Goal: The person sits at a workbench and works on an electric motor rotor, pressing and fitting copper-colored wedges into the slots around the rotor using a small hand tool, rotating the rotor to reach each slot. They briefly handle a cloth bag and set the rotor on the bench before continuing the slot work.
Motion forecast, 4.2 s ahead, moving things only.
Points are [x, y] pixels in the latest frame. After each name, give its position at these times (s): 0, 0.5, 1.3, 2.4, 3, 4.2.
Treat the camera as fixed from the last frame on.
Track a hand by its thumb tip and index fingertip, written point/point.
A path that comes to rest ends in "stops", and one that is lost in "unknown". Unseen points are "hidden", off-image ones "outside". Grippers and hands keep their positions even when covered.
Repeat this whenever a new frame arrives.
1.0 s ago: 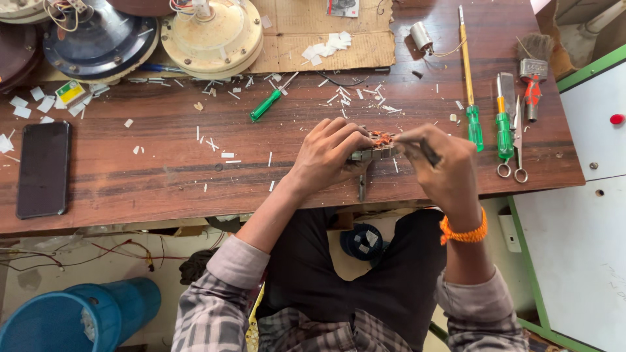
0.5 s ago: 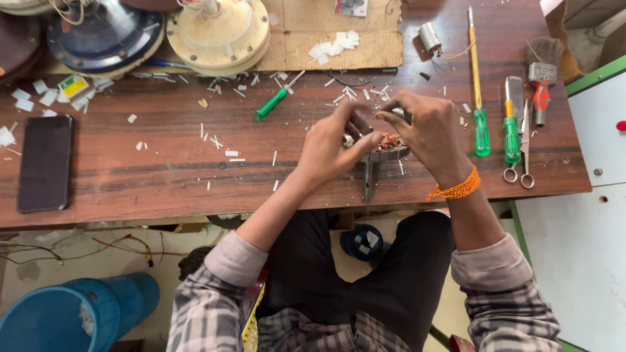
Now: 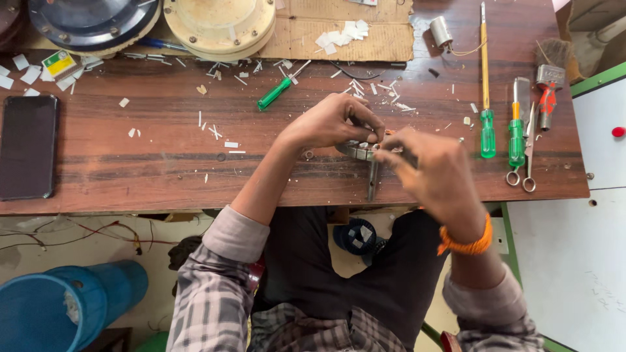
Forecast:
small dark metal hand tool: [409, 157] [382, 194] [432, 160] [408, 121] [395, 184] [394, 186]
left hand: [374, 141]/[385, 131] [378, 142]/[388, 130] [372, 158]/[382, 137] [385, 131]/[379, 116] [375, 141]/[385, 129] [367, 140]/[381, 128]
right hand: [378, 154]/[386, 143] [370, 184]/[372, 181] [404, 147]/[410, 140] [384, 119]/[401, 116] [374, 171]/[381, 168] [371, 175]/[373, 171]

